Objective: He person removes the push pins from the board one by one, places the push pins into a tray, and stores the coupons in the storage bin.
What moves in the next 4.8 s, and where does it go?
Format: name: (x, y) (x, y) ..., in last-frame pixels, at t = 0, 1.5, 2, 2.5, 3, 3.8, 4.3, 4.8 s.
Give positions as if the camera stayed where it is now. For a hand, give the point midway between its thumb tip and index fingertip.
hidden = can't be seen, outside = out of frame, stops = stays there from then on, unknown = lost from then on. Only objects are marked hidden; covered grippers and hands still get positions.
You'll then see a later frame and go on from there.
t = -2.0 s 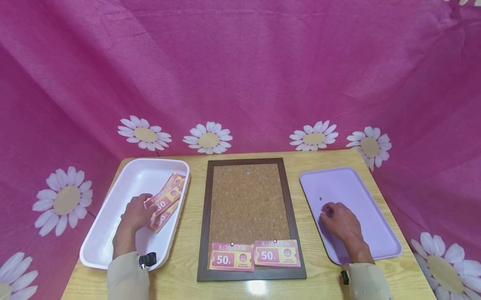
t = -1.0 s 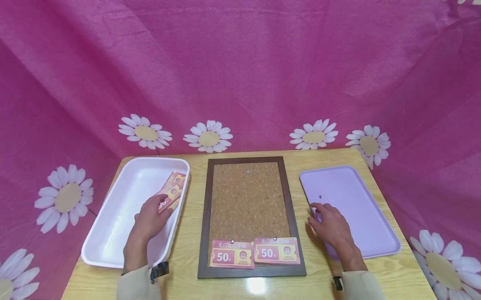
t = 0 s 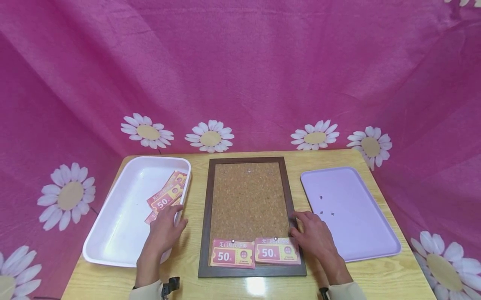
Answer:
left hand: (190, 209) (221, 237) (224, 242) stops
right hand: (293, 217) (252, 236) (244, 240) (241, 239) (239, 238) stops

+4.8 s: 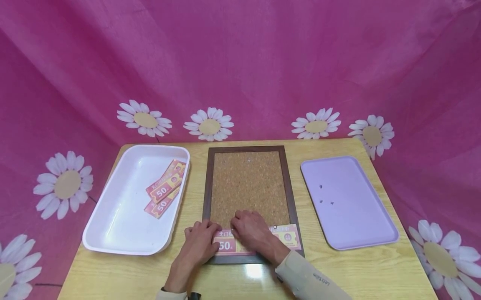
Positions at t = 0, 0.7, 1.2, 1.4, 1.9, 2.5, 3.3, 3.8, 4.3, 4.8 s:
pink and yellow 50 coupon: (230, 244) (230, 244) (230, 244) (230, 244) (230, 244) (235, 246) (232, 241) (227, 237) (215, 223) (201, 212)
left hand: (224, 232) (224, 232) (224, 232) (224, 232) (223, 232) (222, 235) (222, 232) (217, 226) (206, 215) (190, 205)
right hand: (237, 225) (236, 225) (237, 225) (237, 224) (237, 226) (241, 223) (253, 213) (269, 202) (284, 198) (300, 196)

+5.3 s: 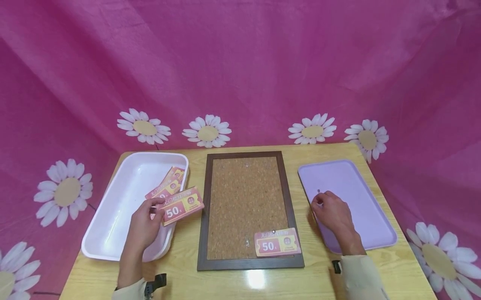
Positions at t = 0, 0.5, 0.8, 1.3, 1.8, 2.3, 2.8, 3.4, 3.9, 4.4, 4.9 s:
pink and yellow 50 coupon: (182, 205) (166, 199) (158, 195) (148, 185) (152, 180) (155, 182) (159, 185) (165, 191) stops
left hand: (169, 202) (155, 198) (147, 196) (140, 187) (143, 182) (147, 184) (151, 186) (157, 192) (157, 192) (156, 188) (160, 190)
right hand: (315, 200) (323, 200) (325, 199) (328, 200) (328, 199) (327, 199) (327, 199) (327, 203) (328, 204) (326, 202) (318, 202)

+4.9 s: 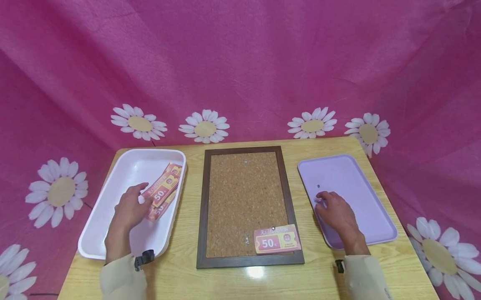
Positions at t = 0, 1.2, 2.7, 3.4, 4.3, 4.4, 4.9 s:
left hand: (157, 189) (172, 199) (194, 205) (218, 213) (243, 224) (245, 225) (257, 233)
right hand: (318, 198) (305, 200) (284, 215) (277, 221) stops

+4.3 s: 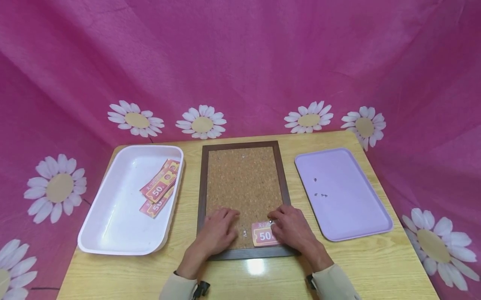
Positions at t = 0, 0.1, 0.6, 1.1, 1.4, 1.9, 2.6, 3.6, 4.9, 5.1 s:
left hand: (241, 218) (243, 219) (254, 227) (259, 227) stops

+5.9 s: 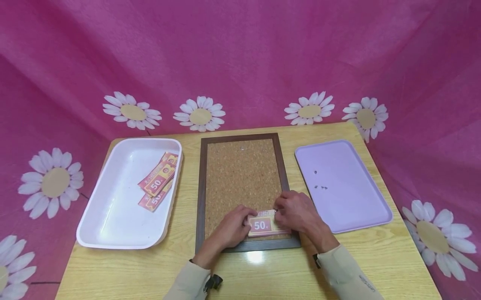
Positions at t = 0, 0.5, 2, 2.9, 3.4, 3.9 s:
pink and yellow 50 coupon: (266, 223) (258, 216) (181, 189) (161, 185) (155, 179) (151, 173)
left hand: (256, 217) (245, 211) (170, 193) (152, 192) (146, 186) (143, 181)
right hand: (279, 208) (284, 206) (311, 199) (317, 199) stops

